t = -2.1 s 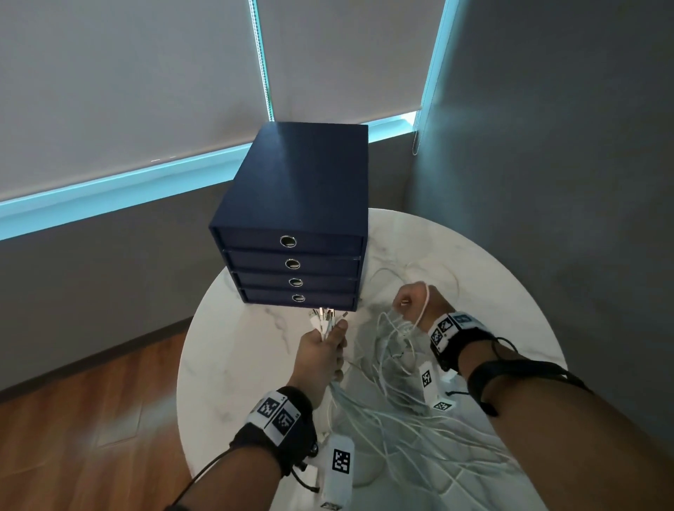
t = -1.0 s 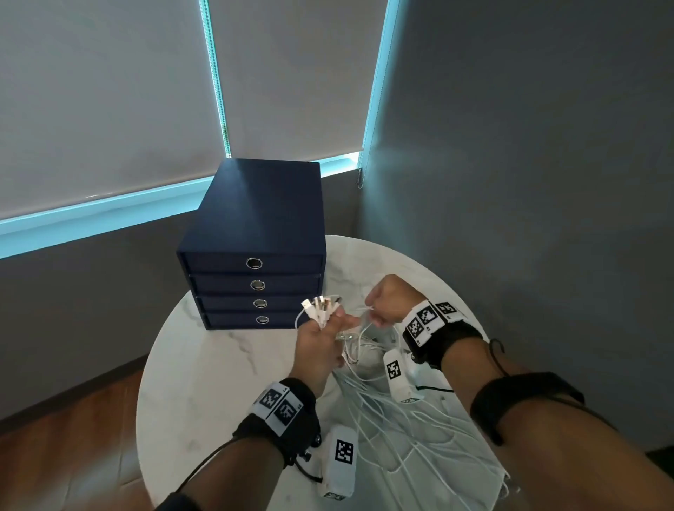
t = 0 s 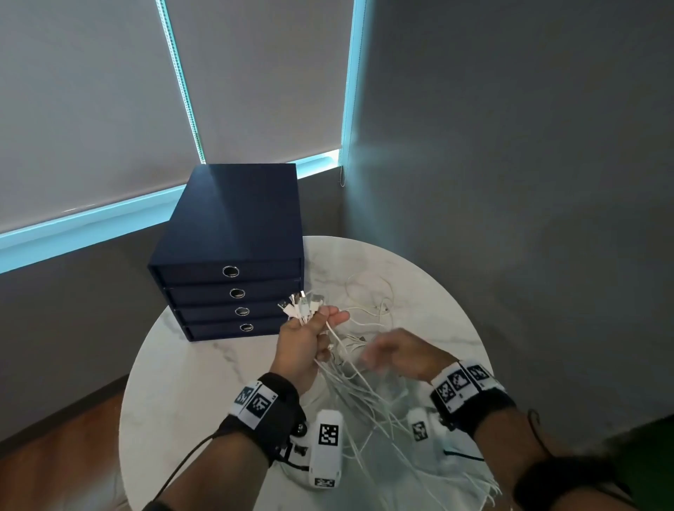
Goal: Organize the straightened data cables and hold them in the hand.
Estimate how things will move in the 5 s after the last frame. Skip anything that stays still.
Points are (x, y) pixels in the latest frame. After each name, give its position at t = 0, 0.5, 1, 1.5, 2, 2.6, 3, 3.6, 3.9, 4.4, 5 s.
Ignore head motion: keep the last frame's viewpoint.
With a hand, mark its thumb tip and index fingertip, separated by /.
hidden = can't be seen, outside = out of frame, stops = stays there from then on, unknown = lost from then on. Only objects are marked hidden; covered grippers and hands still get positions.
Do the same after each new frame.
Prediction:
bundle of white data cables: (353, 385) (338, 380) (345, 375) (347, 386) (331, 377) (327, 394) (353, 394) (350, 375) (348, 366) (341, 372) (348, 379)
left hand: (326, 310)/(336, 314) (306, 301)/(315, 305) (305, 291)/(316, 293) (327, 305)/(338, 308) (281, 301)/(290, 307) (283, 315)/(294, 320) (322, 318)/(330, 328) (318, 300)/(332, 304) (313, 292)/(324, 299) (287, 295)/(296, 302) (301, 297)/(310, 303)
right hand: (372, 367)/(368, 372) (379, 396)/(385, 406) (457, 445)/(460, 460) (328, 325)/(326, 335) (424, 360)/(418, 368) (498, 349)/(494, 355) (432, 316)/(432, 295) (367, 382)/(370, 381) (422, 401)/(427, 405) (523, 323)/(523, 324) (514, 415)/(531, 401)

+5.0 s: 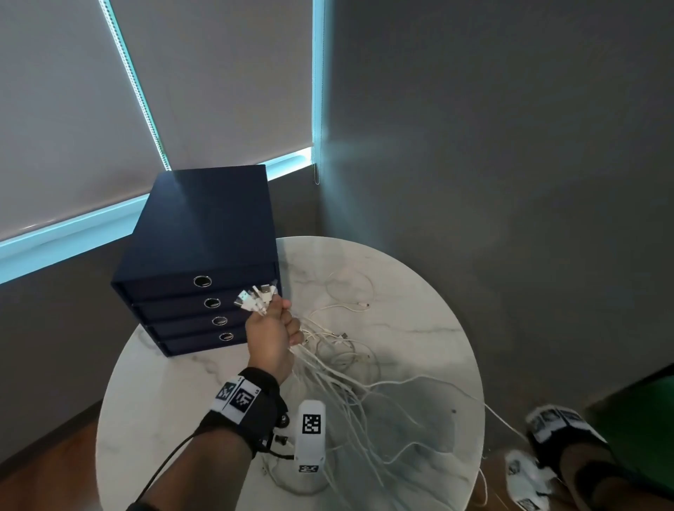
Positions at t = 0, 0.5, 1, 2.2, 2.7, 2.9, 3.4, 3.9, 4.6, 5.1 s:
bundle of white data cables: (332, 379) (328, 349) (355, 367) (326, 416) (337, 402) (343, 409) (353, 406) (338, 392) (332, 375) (338, 377)
left hand: (277, 301)/(287, 307) (275, 278)/(281, 285) (252, 303)/(262, 313) (281, 352)/(284, 368) (304, 331)/(311, 344) (304, 336)/(315, 345) (299, 336)/(305, 341) (297, 320)/(309, 324) (279, 299)/(292, 301) (287, 299)/(301, 302)
right hand: (495, 398)/(511, 382) (335, 389)/(343, 406) (474, 361)/(476, 368) (338, 371)/(337, 352) (316, 328)/(316, 339) (370, 256)/(361, 264) (438, 264)/(427, 258) (326, 311)/(324, 331) (471, 448)/(476, 453) (449, 361)/(447, 361)

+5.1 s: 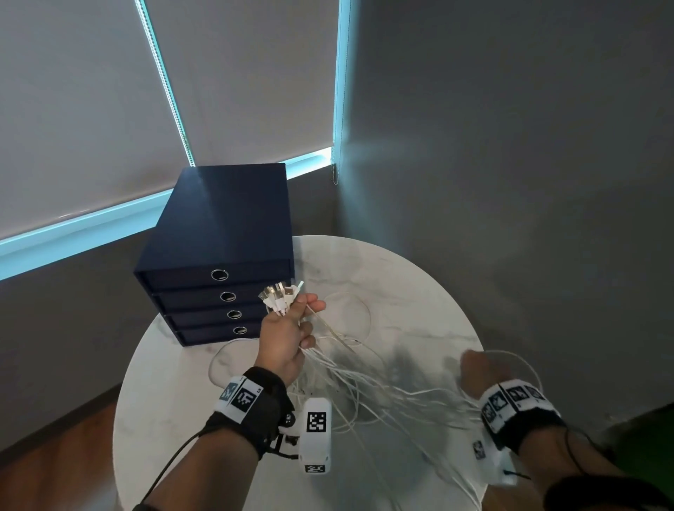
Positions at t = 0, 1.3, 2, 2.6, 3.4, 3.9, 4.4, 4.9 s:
bundle of white data cables: (348, 377) (346, 393) (355, 431) (344, 411) (353, 423) (365, 415) (343, 407) (349, 404)
left hand: (300, 296)/(313, 300) (319, 316)/(329, 322) (319, 353)/(326, 366) (332, 329)/(342, 336) (316, 345)/(325, 357) (343, 336)/(350, 341) (323, 332)/(334, 348) (347, 350)/(363, 366)
right hand: (462, 369)/(460, 369) (361, 364)/(358, 374) (442, 287)/(437, 290) (353, 324)/(358, 314) (529, 249)/(522, 251) (472, 366)/(475, 350) (341, 309)/(345, 329) (355, 333)/(358, 345)

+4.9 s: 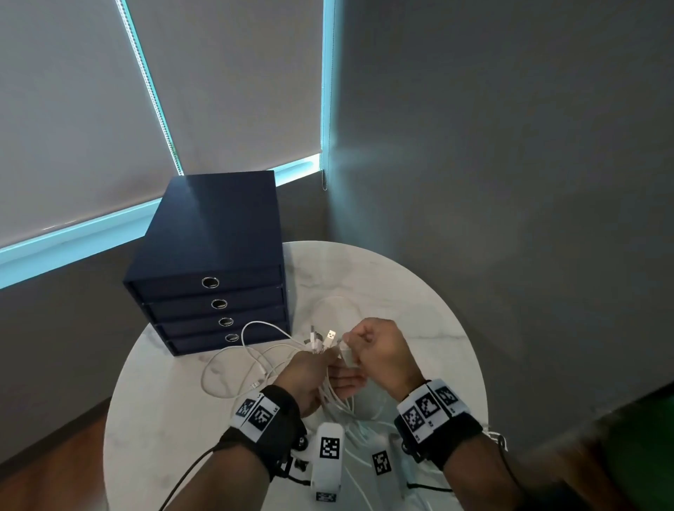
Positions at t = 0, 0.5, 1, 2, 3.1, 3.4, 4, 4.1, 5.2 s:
bundle of white data cables: (342, 406) (338, 384) (358, 376) (334, 361) (313, 398) (312, 399) (310, 396) (311, 397) (282, 391)
left hand: (339, 353)/(355, 368) (319, 324)/(331, 333) (316, 301)/(331, 309) (279, 301)/(282, 304) (286, 324)/(295, 332) (297, 346)/(305, 347) (300, 350)/(307, 358) (301, 351)/(307, 356) (253, 349)/(254, 359)
right hand: (347, 336)/(350, 347) (355, 392)/(364, 397) (449, 448)/(457, 447) (358, 390)/(380, 406) (368, 383)/(365, 350) (270, 332)/(271, 292) (281, 310)/(288, 323) (287, 311)/(279, 316) (281, 402)/(301, 404)

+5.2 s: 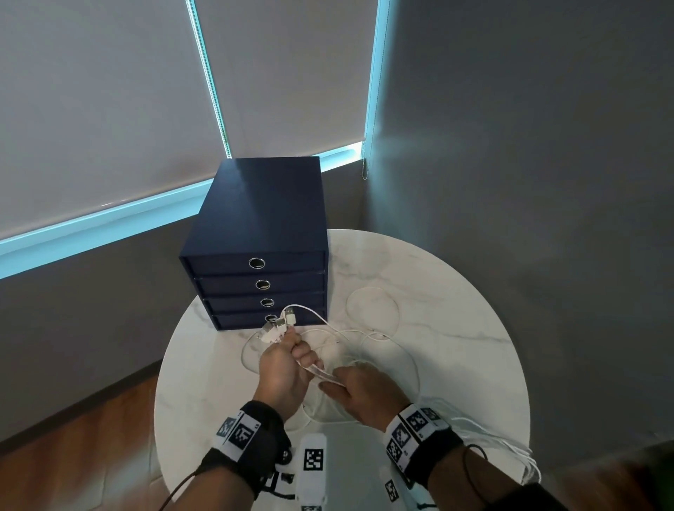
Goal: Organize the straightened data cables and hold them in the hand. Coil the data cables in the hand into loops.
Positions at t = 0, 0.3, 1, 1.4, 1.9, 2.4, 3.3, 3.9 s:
bundle of white data cables: (321, 374) (346, 392) (333, 415) (322, 423) (303, 418) (309, 410) (289, 372) (312, 377)
left hand: (295, 331)/(296, 340) (254, 334)/(251, 345) (251, 344)/(246, 357) (255, 353)/(249, 359) (268, 339)/(258, 356) (279, 336)/(269, 350) (262, 299)/(273, 306) (274, 301)/(283, 302)
right hand: (320, 385)/(338, 389) (423, 408)/(431, 410) (433, 427)/(435, 435) (385, 435)/(408, 423) (335, 333)/(339, 334) (344, 345)/(347, 346) (304, 306)/(299, 298) (324, 353)/(326, 357)

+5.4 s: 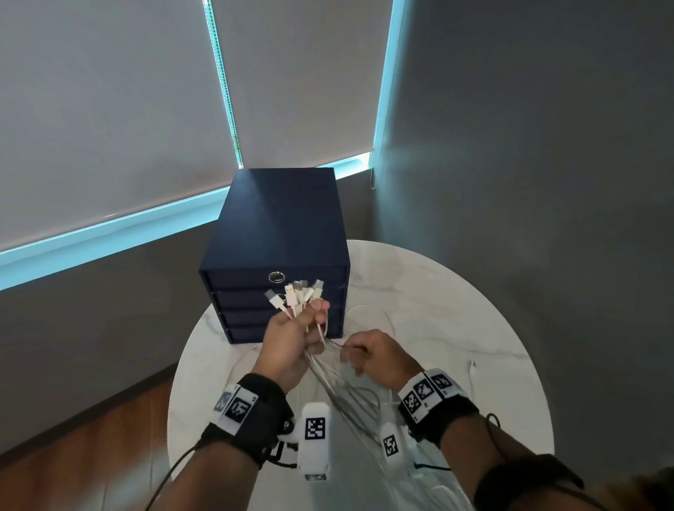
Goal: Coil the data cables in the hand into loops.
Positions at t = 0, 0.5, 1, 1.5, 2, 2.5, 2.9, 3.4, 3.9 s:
bundle of white data cables: (337, 385) (324, 387) (338, 387) (319, 377) (337, 376) (318, 377) (330, 373) (344, 387) (349, 411)
left hand: (318, 302)/(327, 306) (294, 296)/(305, 297) (325, 303)/(336, 307) (278, 270)/(288, 272) (306, 276)/(317, 277) (263, 279)/(269, 276) (302, 275)/(314, 278) (343, 293)/(353, 298) (348, 348)/(357, 349)
right hand: (348, 351)/(343, 364) (403, 331)/(399, 332) (350, 382)/(348, 381) (463, 366)/(463, 375) (367, 317)/(349, 302) (440, 362)/(438, 364) (366, 321)/(369, 335) (364, 290)/(357, 300) (458, 208)/(447, 204)

